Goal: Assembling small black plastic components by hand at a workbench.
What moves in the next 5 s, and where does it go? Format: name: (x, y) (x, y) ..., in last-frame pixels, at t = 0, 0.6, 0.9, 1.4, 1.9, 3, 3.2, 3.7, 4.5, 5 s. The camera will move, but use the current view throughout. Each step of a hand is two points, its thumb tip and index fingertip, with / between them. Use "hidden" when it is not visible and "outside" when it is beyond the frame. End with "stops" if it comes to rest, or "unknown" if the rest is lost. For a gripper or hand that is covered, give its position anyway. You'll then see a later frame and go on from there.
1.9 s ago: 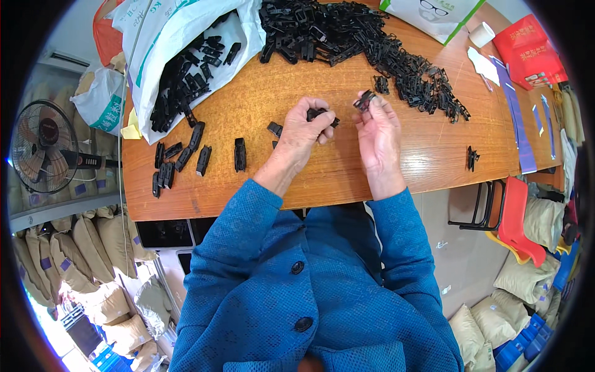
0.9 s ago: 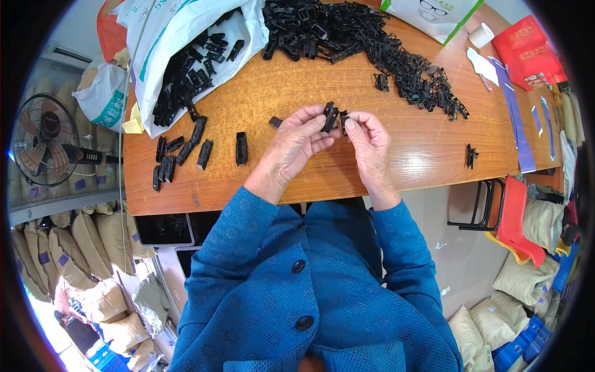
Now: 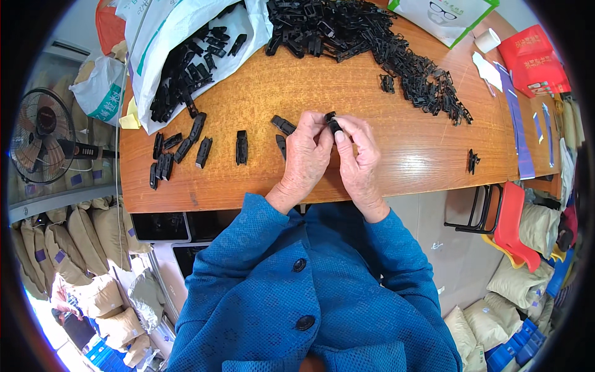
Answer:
black plastic clip frame: (333, 124) (345, 141) (341, 135) (344, 132) (351, 130) (343, 137) (342, 140) (336, 145) (333, 141) (329, 143)
bunch of assembled black clips: (179, 149) (179, 149) (179, 149) (168, 152) (157, 159) hidden hidden hidden hidden hidden
assembled black clip: (242, 147) (242, 147) (213, 157) hidden hidden hidden hidden hidden hidden hidden
handful of black clip levers: hidden hidden hidden hidden hidden hidden hidden (181, 100) (242, 109) (242, 109)
black clip lever: hidden hidden hidden hidden hidden hidden hidden hidden (236, 144) (248, 149)
left hand: (329, 127)/(326, 121) (314, 143)/(302, 127) (267, 143)/(256, 135) (220, 137)/(203, 127) (197, 143)/(176, 129) (149, 157)/(140, 149) (189, 116)/(178, 102) (174, 85)/(169, 78) (214, 125)/(210, 116) (247, 160)/(240, 155)
right hand: (338, 133)/(339, 123) (353, 146)/(351, 131) (348, 140)/(345, 127) (349, 137)/(345, 125) (356, 133)/(354, 123) (350, 139)/(347, 131) (349, 141)/(346, 133) (344, 146)/(341, 138) (340, 145)/(339, 134) (336, 148)/(334, 138)

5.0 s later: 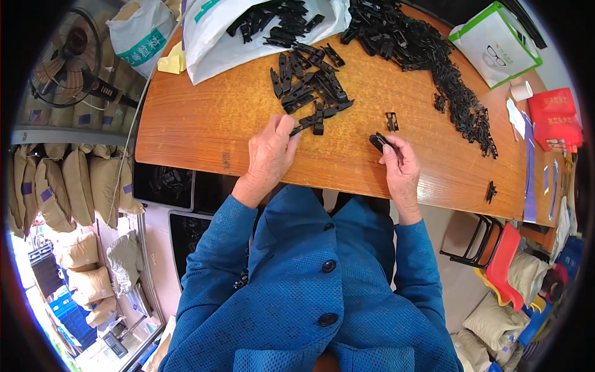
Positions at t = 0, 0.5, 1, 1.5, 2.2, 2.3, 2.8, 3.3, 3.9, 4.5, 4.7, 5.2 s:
black plastic clip frame: (379, 142) (342, 154) (368, 152) (362, 158) (354, 163) (354, 161) (294, 135) hidden hidden (358, 140) (366, 154) (366, 167)
small black clip insert: (391, 121) (391, 121) (391, 121) (391, 121) (391, 121) (391, 121) (392, 118) (405, 139) (399, 143) (414, 122) (409, 128) hidden
black clip lever: (303, 125) (346, 144) (350, 146) (349, 156) (346, 160) (345, 158) hidden hidden hidden hidden hidden hidden
black plastic clip frame: hidden hidden hidden hidden hidden hidden hidden hidden hidden (417, 112) (419, 127) (402, 147)
left hand: (296, 136)/(293, 128) (316, 152)/(323, 143) (340, 157)/(342, 140) (351, 164)/(349, 150) (363, 170)/(358, 142) (363, 167)/(358, 141) (313, 130)/(308, 131) (354, 64)/(361, 58) (361, 55)/(361, 46) (391, 109)/(384, 110) (398, 127)/(392, 126) (396, 146)/(389, 133)
right hand: (385, 149)/(385, 139) (352, 157)/(349, 149) (378, 153)/(374, 145) (369, 158)/(365, 153) (368, 165)/(368, 160) (365, 165)/(366, 162) (389, 126)/(394, 110) (402, 141)/(401, 128) (400, 149)/(404, 145) (417, 126)/(415, 124) (413, 129)/(412, 130) (394, 147)/(392, 150)

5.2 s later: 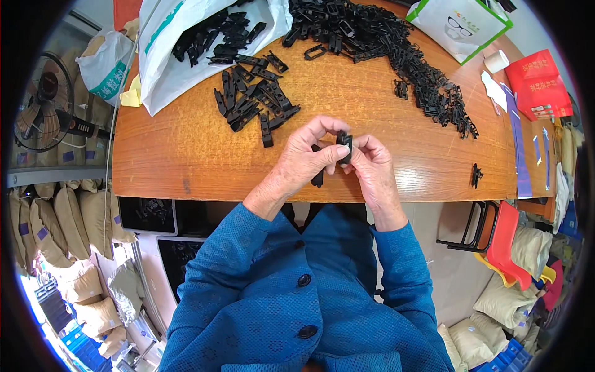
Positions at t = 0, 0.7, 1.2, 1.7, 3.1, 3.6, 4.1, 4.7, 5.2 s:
black plastic clip frame: (344, 147) (332, 154) (300, 162) (291, 176) (117, 173) (115, 186) stops
black clip lever: (266, 129) (266, 129) (254, 140) (272, 179) hidden hidden hidden hidden hidden
small black clip insert: hidden hidden hidden hidden hidden (368, 75) (369, 96) (318, 127) hidden
black plastic clip frame: (315, 52) (315, 52) (315, 52) (315, 52) (315, 52) (315, 52) (311, 51) (306, 128) (313, 160)
left hand: (347, 146)/(339, 133) (285, 149)/(267, 135) (252, 155)/(242, 147) (277, 184)/(270, 171) (120, 169)/(118, 165) (250, 83)/(245, 71) (309, 58)/(302, 49) (311, 139)/(311, 111) (315, 166)/(307, 145)
right hand: (349, 146)/(348, 150) (334, 162)/(333, 145) (309, 162)/(305, 153) (299, 175)/(295, 168) (369, 71)/(361, 61) (375, 83)/(377, 75) (386, 111)/(388, 102) (330, 133)/(326, 125) (326, 168)/(320, 157)

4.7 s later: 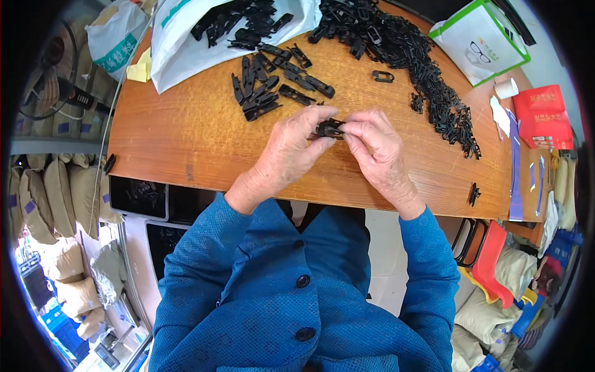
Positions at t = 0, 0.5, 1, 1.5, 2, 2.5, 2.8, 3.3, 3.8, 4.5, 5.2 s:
black plastic clip frame: (325, 128) (327, 161) (347, 157) (344, 143) (349, 142) (346, 149) (338, 153) (341, 151) hidden hidden (313, 200)
black clip lever: (309, 116) (309, 116) (313, 113) (321, 114) (331, 126) (331, 147) (330, 153) (331, 148) hidden hidden hidden
black plastic clip frame: (382, 76) (382, 76) (382, 76) (382, 76) (382, 76) (382, 76) (382, 76) (382, 76) (384, 78) (358, 124) (352, 173)
small black clip insert: hidden hidden hidden hidden hidden hidden hidden hidden (410, 101) (383, 124) (355, 171)
left hand: (329, 140)/(333, 112) (327, 167)/(321, 145) (305, 125)/(293, 118) (317, 140)/(305, 120) (319, 137)/(314, 125) (329, 154)/(329, 140) (342, 163)/(341, 139) (353, 152)/(348, 129) (381, 84)/(373, 77) (346, 135)/(341, 118) (343, 159)/(349, 181)
right hand: (349, 137)/(347, 129) (340, 171)/(336, 159) (355, 164)/(350, 149) (352, 148)/(347, 136) (359, 144)/(354, 133) (354, 151)/(348, 143) (353, 157)/(346, 148) (355, 155)/(353, 149) (412, 113)/(416, 102) (393, 123)/(389, 121) (361, 171)/(359, 166)

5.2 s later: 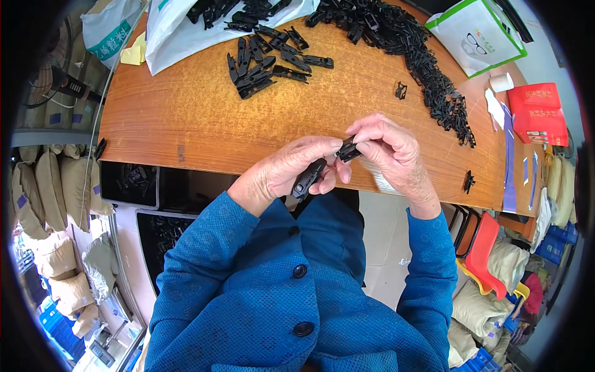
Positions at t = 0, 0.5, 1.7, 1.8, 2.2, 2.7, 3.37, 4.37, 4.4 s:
black plastic clip frame: (349, 150) (349, 142) (339, 122) (336, 123) (334, 131) (311, 147) (120, 159) hidden hidden
black clip lever: (318, 61) (318, 61) (322, 100) (321, 103) (326, 122) (301, 146) hidden hidden hidden
left hand: (339, 136)/(345, 159) (339, 131)/(342, 146) (322, 116)/(329, 86) (319, 120)/(327, 88) (319, 137)/(328, 107) (323, 154)/(321, 130) (131, 150)/(126, 149) (137, 91)/(135, 82) (151, 88)/(149, 79)
right hand: (357, 149)/(355, 144) (352, 150)/(353, 136) (348, 127)/(345, 117) (344, 128)/(341, 118) (344, 137)/(342, 131) (333, 154)/(329, 141) (280, 151)/(279, 138) (385, 118)/(389, 112) (389, 113)/(395, 107)

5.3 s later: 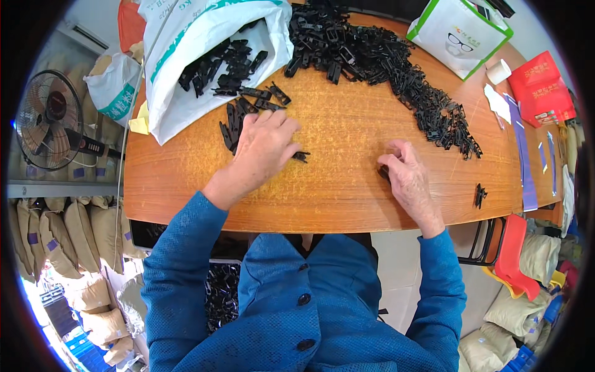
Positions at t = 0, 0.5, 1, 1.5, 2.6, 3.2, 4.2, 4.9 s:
small black clip insert: (385, 171) (389, 173) (387, 175) (372, 160) hidden hidden hidden hidden
black plastic clip frame: hidden hidden (349, 148) (354, 164) (347, 172) (349, 168) (333, 199) (337, 193)
black clip lever: (298, 155) (289, 152) (289, 152) (289, 152) (289, 152) (305, 155) (315, 199) (330, 193)
left hand: (294, 142)/(294, 129) (329, 79)/(323, 72) (335, 147)/(338, 141) (342, 167)/(350, 152) (290, 173)/(288, 160) (295, 162)/(296, 153) (318, 182)/(323, 187) (332, 184)/(335, 186)
right hand: (389, 166)/(385, 162) (384, 181)/(390, 166) (391, 183)/(393, 168) (381, 167)/(381, 163) (358, 176)/(356, 173) (359, 176)/(352, 168) (342, 201)/(336, 192) (347, 193)/(344, 185)

